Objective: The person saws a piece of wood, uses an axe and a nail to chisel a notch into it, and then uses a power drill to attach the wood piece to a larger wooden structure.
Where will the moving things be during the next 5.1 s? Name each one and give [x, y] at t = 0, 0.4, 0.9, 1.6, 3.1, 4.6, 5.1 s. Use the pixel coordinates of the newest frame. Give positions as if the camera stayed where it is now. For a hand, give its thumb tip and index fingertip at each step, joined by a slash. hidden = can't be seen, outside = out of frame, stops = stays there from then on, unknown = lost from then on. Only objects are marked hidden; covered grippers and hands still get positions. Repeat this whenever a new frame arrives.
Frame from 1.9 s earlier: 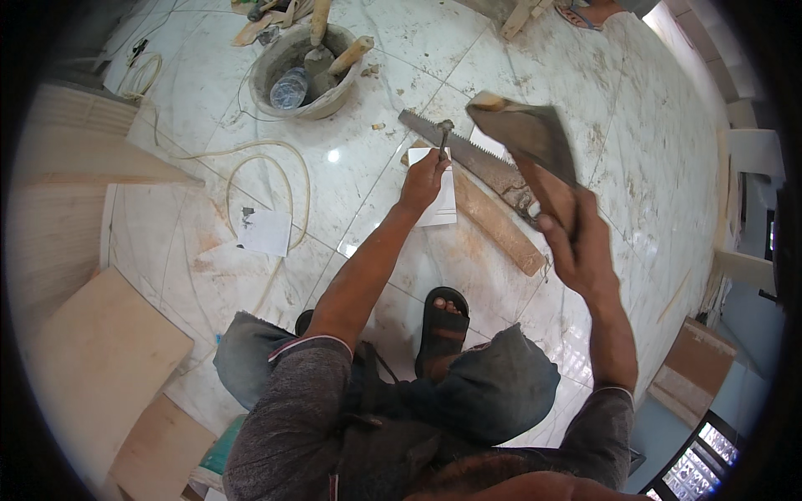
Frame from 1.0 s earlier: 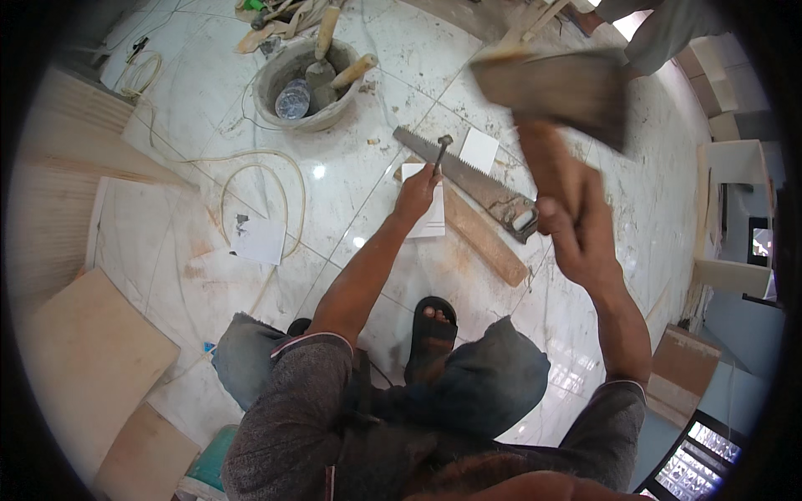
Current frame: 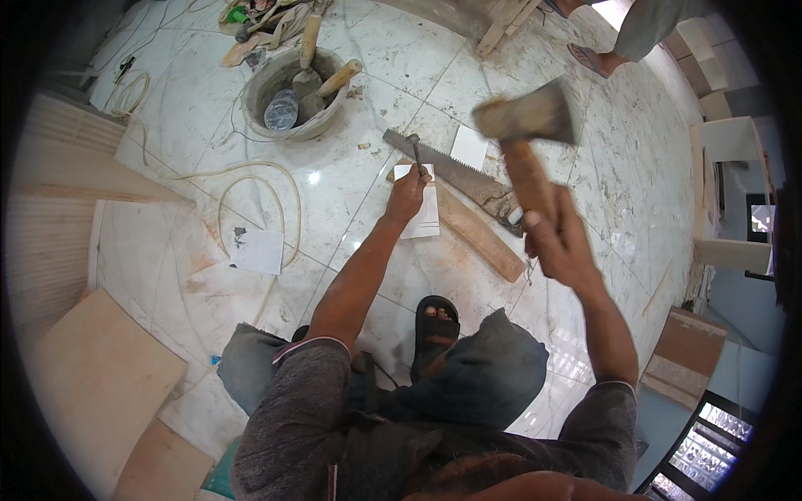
axe with wooden handle: [524, 165] [632, 148] [496, 167] [489, 177] [574, 170] [454, 208] [469, 167]
long nail-like metal chisel: [417, 157] [436, 167] [437, 178] [424, 169] [434, 173] [372, 164] [351, 176]
notched plywood piece with one white face: [424, 207] [424, 207] [424, 207] [424, 207] [424, 207] [414, 201] [414, 188]
left hand: [429, 176]/[425, 172] [432, 179]/[425, 177] [433, 182]/[430, 174] [430, 182]/[424, 178] [435, 183]/[428, 176] [408, 172]/[405, 175] [389, 169]/[388, 171]
right hand: [532, 212]/[533, 191] [586, 199]/[586, 173] [523, 210]/[527, 185] [519, 220]/[523, 199] [563, 215]/[567, 189] [436, 223]/[445, 211] [458, 190]/[466, 176]

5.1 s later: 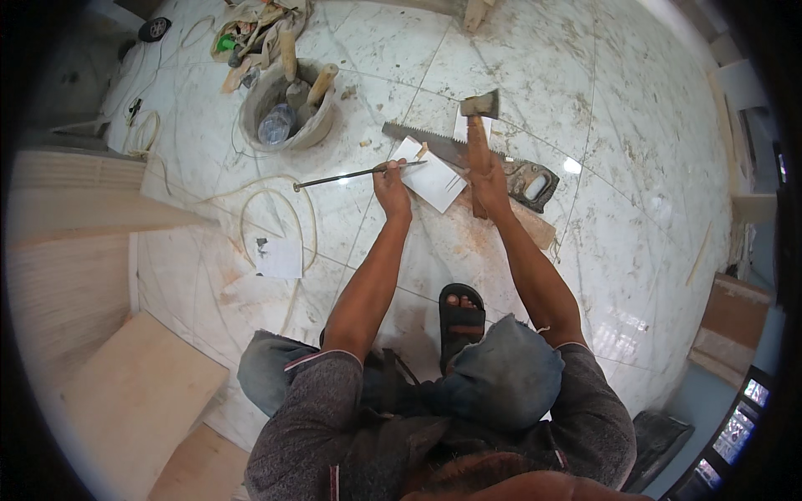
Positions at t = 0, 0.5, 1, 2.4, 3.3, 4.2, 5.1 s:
axe with wooden handle: [477, 147] [512, 218] [516, 224] [695, 149] [513, 172] [461, 265] [471, 302]
long nail-like metal chisel: [358, 174] [399, 167] [400, 166] [476, 164] [466, 168] [356, 160] [374, 167]
notched plywood piece with one white face: [429, 175] [428, 169] [424, 167] [424, 167] [424, 167] [422, 172] [425, 248]
left hand: [394, 162]/[394, 163] [441, 174]/[438, 176] [439, 173]/[436, 176] [464, 178]/[459, 172] [463, 181]/[458, 174] [399, 161]/[403, 162] [388, 177]/[401, 187]
right hand: [469, 172]/[476, 156] [498, 250]/[506, 234] [503, 258]/[510, 241] [625, 205]/[616, 181] [541, 217]/[551, 190] [465, 274]/[477, 269] [417, 238]/[413, 202]

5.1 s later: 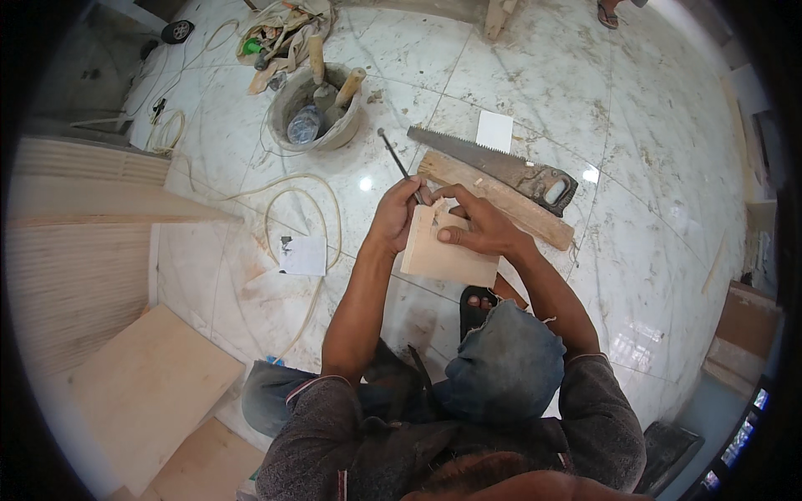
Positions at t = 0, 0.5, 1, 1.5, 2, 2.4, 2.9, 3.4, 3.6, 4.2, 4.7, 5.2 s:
axe with wooden handle: [506, 291] [506, 291] [506, 291] [506, 291] [506, 291] [487, 242] [485, 247] [491, 240] [556, 187] [527, 122] [568, 84] [558, 106]
long nail-like metal chisel: [401, 167] [424, 165] [412, 176] [413, 173] [400, 164] [417, 148] [431, 142] [472, 142] [470, 146] [475, 148] [469, 147] [466, 151]
notched plywood piece with one white face: [449, 245] [446, 264] [448, 246] [471, 220] [478, 198] [486, 199] stops
left hand: [415, 176]/[427, 186] [436, 188]/[446, 193] [429, 183]/[432, 186] [430, 182]/[433, 191] [430, 174]/[432, 174] [449, 161]/[448, 161] [457, 158]/[456, 157] [477, 159]/[472, 158] [474, 162]/[468, 161] stops
right hand: [442, 233]/[438, 201] [438, 265]/[443, 242] [461, 253]/[468, 231] [484, 203]/[487, 187] [480, 184]/[486, 172] [478, 281]/[482, 261] [478, 284]/[487, 260] [507, 289]/[492, 277] [544, 257]/[555, 206] [543, 171]/[543, 138] [553, 132]/[564, 112] [540, 156]/[553, 128]

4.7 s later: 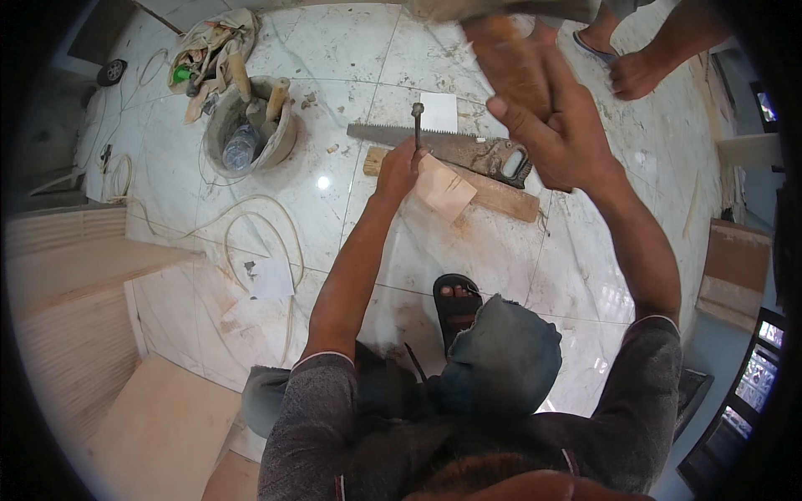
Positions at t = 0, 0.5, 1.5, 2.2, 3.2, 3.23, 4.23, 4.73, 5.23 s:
axe with wooden handle: [508, 60] [503, 87] [456, 180] [481, 177] [473, 169] [473, 169] [675, 127] [523, 137] [506, 202]
long nail-like metal chisel: [417, 135] [415, 141] [450, 148] [392, 113] [407, 139] [409, 140] [459, 147] [453, 146] [440, 178]
notched plywood piece with one white face: [442, 188] [442, 188] [437, 193] [437, 184] [424, 179] stops
left hand: [425, 153]/[421, 150] [427, 155]/[423, 153] [440, 157]/[437, 157] [411, 138]/[407, 140] [433, 157]/[435, 156] [433, 157]/[435, 157] [456, 165]/[452, 163] [449, 167]/[448, 164] [441, 176]/[442, 175]
right hand: [500, 114]/[510, 88] [488, 144]/[499, 109] [447, 188]/[456, 180] [465, 191]/[477, 179] [461, 185]/[474, 172] [461, 184]/[474, 172] [650, 160]/[635, 125] [534, 167]/[536, 139] [501, 204]/[509, 199]

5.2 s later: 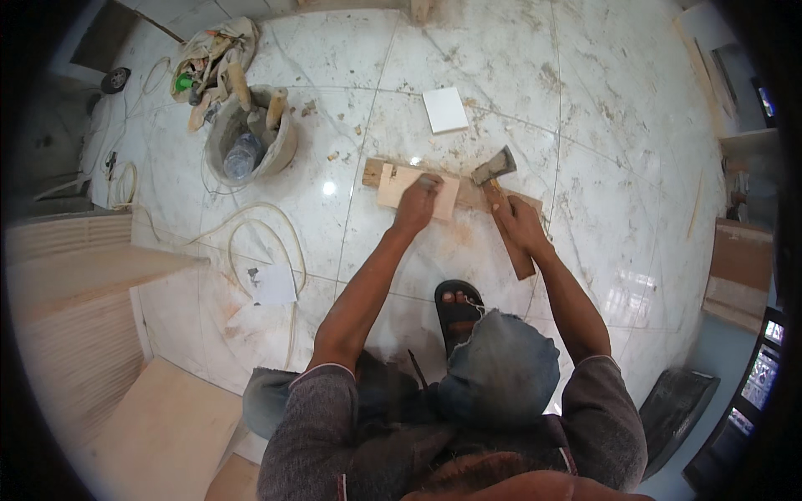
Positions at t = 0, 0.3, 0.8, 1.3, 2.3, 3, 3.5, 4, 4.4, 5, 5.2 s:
axe with wooden handle: [501, 207] [514, 206] [514, 206] [514, 206] [509, 196] [516, 181] [513, 140] [591, 91] [592, 90] [502, 138] [599, 98]
long nail-like metal chisel: [435, 184] [365, 181] [322, 184] [362, 187] [404, 125] [441, 139] [446, 153] [447, 150] [446, 151] [448, 158] [446, 150]
notched plywood piece with one white face: [411, 189] [432, 198] [407, 215] [410, 199] [415, 178] stops
left hand: [435, 182]/[437, 181] [406, 177]/[412, 178] [346, 200]/[351, 203] [393, 207]/[381, 206] [430, 150]/[430, 147] [448, 164]/[443, 163] [448, 173]/[444, 172] stops
right hand: [498, 208]/[506, 202] [461, 205]/[467, 176] [452, 213]/[447, 207] [458, 177]/[450, 171] [516, 206]/[519, 184] [519, 191]/[522, 184] [537, 174]/[543, 118] [562, 151]/[565, 95] [558, 147]/[560, 100] [536, 157]/[535, 119] [557, 145]/[558, 97]

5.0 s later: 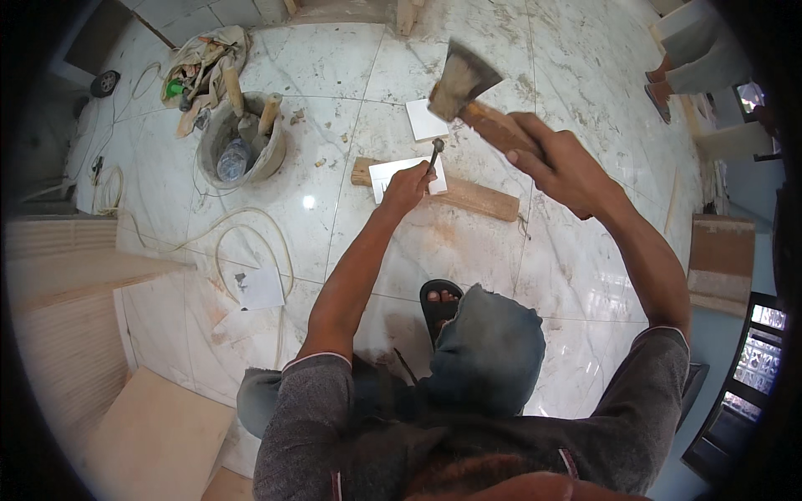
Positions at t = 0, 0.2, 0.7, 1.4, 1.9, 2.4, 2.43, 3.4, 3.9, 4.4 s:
axe with wooden handle: [491, 125] [573, 86] [487, 132] [488, 172] [434, 222] [437, 242] stops
long nail-like metal chisel: [432, 159] [430, 152] [433, 151] [419, 163] [328, 151] [346, 172] [354, 171] [398, 161] [421, 157] [447, 190]
notched plywood piece with one white face: [403, 177] [403, 177] [403, 177] [403, 177] [389, 191] [402, 195] [406, 196] [393, 193] [431, 204] [405, 185]
left hand: [433, 170]/[428, 169] [435, 171]/[431, 169] [436, 170]/[431, 167] [427, 173]/[425, 170] [354, 150]/[360, 153] [349, 165]/[366, 161] [353, 166]/[372, 160] [382, 237]/[389, 191] [417, 239]/[402, 199] [400, 202]/[395, 186]
right hand: [518, 149]/[516, 116] [537, 135]/[536, 96] [513, 157]/[510, 127] [503, 188]/[503, 165] [436, 230]/[438, 225] [425, 165]/[418, 142] [420, 165]/[411, 140] [437, 172]/[427, 157] [456, 181]/[448, 168] [473, 223]/[468, 208]

